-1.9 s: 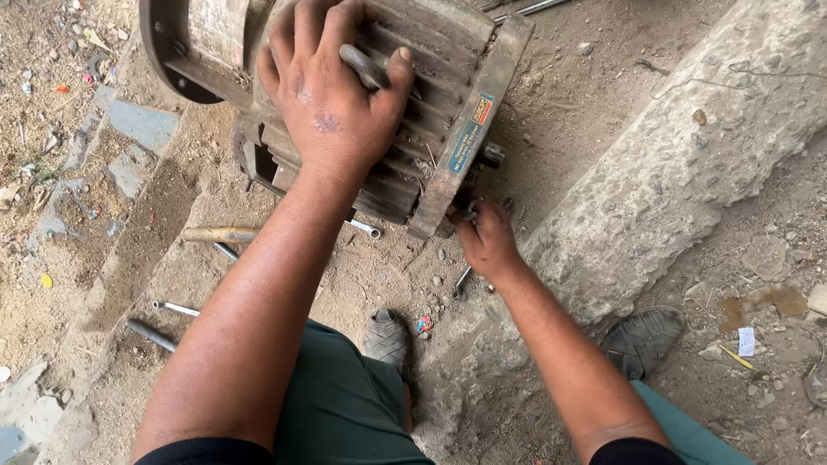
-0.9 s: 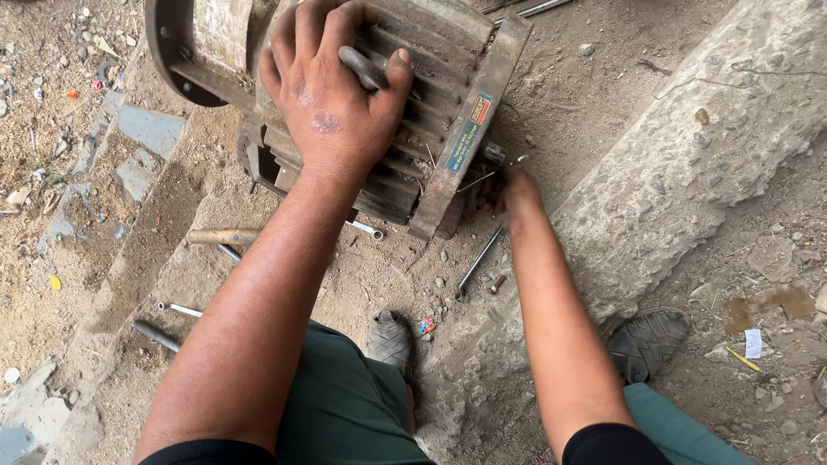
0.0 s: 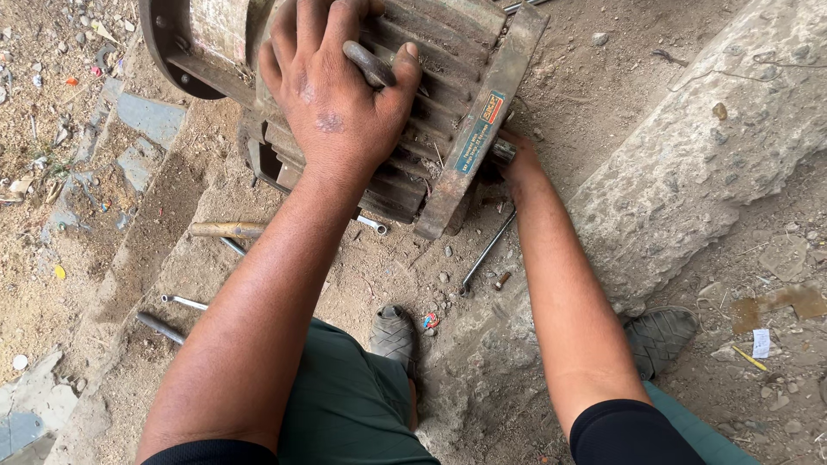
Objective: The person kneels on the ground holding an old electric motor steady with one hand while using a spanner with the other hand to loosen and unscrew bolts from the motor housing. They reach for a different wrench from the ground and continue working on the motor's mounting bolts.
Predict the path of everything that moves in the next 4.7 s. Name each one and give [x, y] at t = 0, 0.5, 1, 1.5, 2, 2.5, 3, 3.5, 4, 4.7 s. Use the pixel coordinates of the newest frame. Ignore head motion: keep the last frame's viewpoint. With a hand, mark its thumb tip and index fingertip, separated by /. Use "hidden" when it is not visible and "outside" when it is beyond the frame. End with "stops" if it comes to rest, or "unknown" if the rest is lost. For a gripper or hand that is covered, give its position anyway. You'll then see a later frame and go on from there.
small silver spanner: [504, 165] [507, 163] [452, 254] [505, 163] [500, 140] [499, 163] [497, 189] [495, 222] hidden hidden
left hand: [401, 60]/[369, 9] [406, 56]/[373, 9] [407, 56]/outside [406, 49]/[367, 3] [409, 49]/[369, 0] [411, 51]/[371, 3] [411, 50]/[372, 3] [412, 47]/[371, 1] [408, 53]/[372, 4] [415, 51]/[374, 1]
right hand: [503, 129]/[495, 118] [505, 159]/[489, 159] [439, 237]/[446, 239] [521, 139]/[503, 164] [501, 124]/[479, 128] [495, 142]/[483, 128] [487, 181]/[471, 193] [473, 214]/[472, 217] [506, 138]/[482, 152] [498, 150]/[482, 135]

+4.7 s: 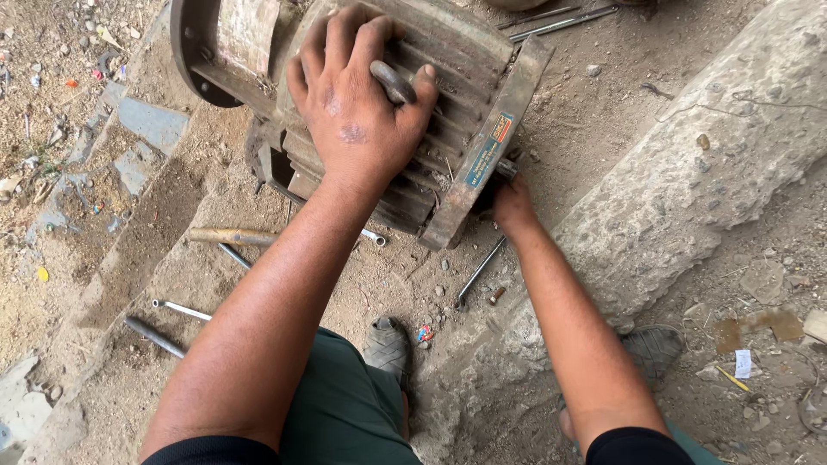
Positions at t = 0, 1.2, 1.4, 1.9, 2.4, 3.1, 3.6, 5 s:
small silver spanner: hidden hidden hidden [510, 170] [449, 303] hidden hidden hidden
left hand: [427, 75]/[392, 27] [423, 74]/[391, 28] [426, 74]/[391, 27] [427, 74]/[390, 27] [414, 70]/[380, 24] [412, 68]/[375, 23] [418, 72]/[385, 29] [421, 71]/[386, 24]
right hand: [496, 170]/[480, 155] [513, 157]/[483, 165] [498, 136]/[479, 134] [493, 163]/[483, 153] [431, 288]/[436, 282] [492, 136]/[470, 131] [485, 156]/[468, 137] [492, 151]/[478, 152]

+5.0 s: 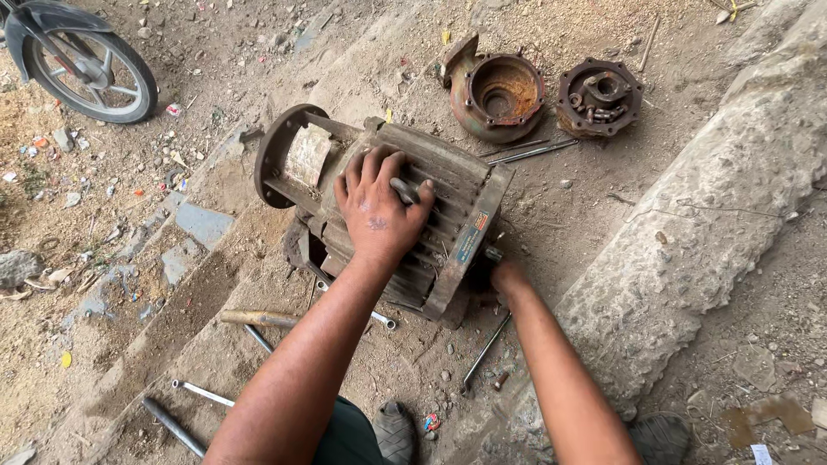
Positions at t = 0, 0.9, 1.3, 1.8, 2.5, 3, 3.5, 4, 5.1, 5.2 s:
small silver spanner: hidden hidden [492, 288] [452, 352] hidden hidden [481, 307] [507, 264] [491, 292] [464, 329]
right hand: [488, 249]/[477, 250] [480, 254]/[466, 248] [482, 272]/[475, 265] [445, 336]/[443, 323] [490, 258]/[483, 256] [481, 256]/[478, 242] [457, 304]/[455, 301] [495, 253]/[480, 259] [474, 285]/[464, 281] [450, 311]/[451, 303]

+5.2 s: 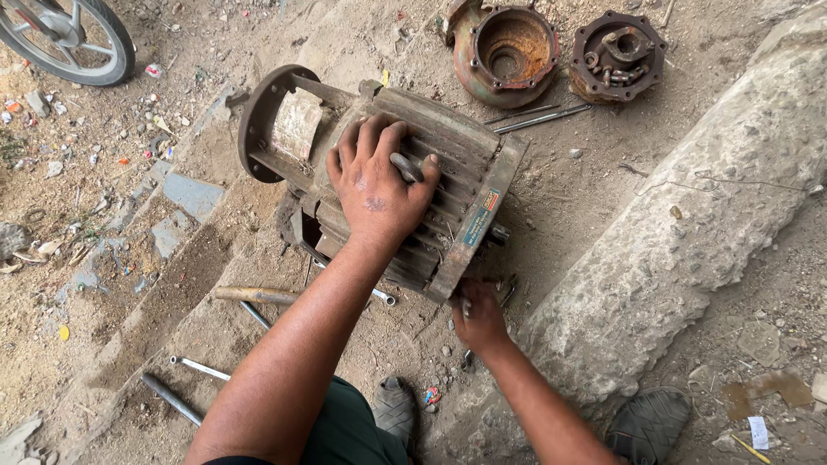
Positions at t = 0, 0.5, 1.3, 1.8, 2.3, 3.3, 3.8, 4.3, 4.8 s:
small silver spanner: [465, 306] [506, 239] [487, 295] [487, 286] [486, 278] hidden hidden [501, 245] [496, 268]
right hand: [452, 287]/[452, 280] [487, 227]/[474, 227] [471, 274]/[463, 268] [480, 237]/[472, 221] [468, 270]/[463, 265] [487, 237]/[484, 236] [481, 232]/[478, 231] [479, 243]/[473, 232] [470, 268]/[469, 267]

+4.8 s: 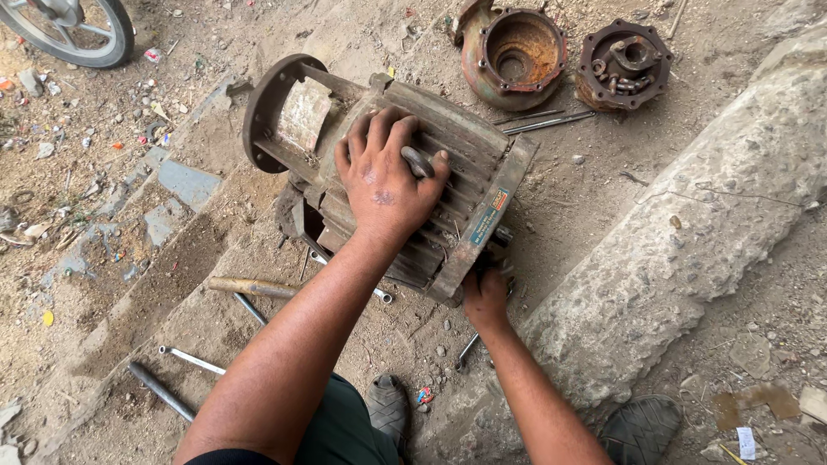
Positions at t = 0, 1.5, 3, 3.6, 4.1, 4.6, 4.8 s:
small silver spanner: [494, 270] [487, 291] hidden [512, 253] [491, 284] [469, 318] [517, 273]
right hand: [468, 269]/[467, 268] [465, 280]/[460, 271] [482, 243]/[474, 239] [504, 243]/[501, 238] [484, 240]/[480, 230] [454, 298]/[460, 294] [497, 261]/[495, 258]

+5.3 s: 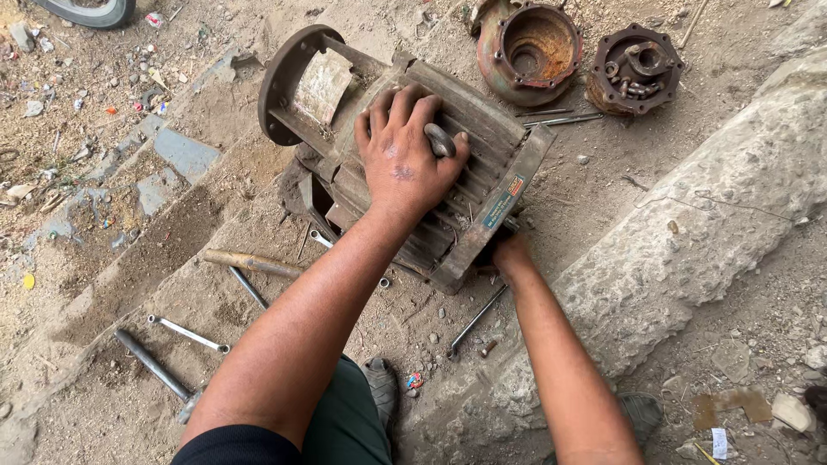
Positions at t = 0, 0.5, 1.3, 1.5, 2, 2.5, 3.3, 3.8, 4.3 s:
small silver spanner: hidden hidden hidden hidden hidden [497, 260] [513, 246] [498, 269] [484, 290]
right hand: [487, 221]/[477, 220] [482, 234]/[481, 223] [485, 233]/[481, 229] [482, 235]/[480, 229] [487, 241]/[484, 228] [484, 251]/[473, 245] [508, 240]/[500, 237] [490, 235]/[485, 232] [467, 286]/[469, 277]

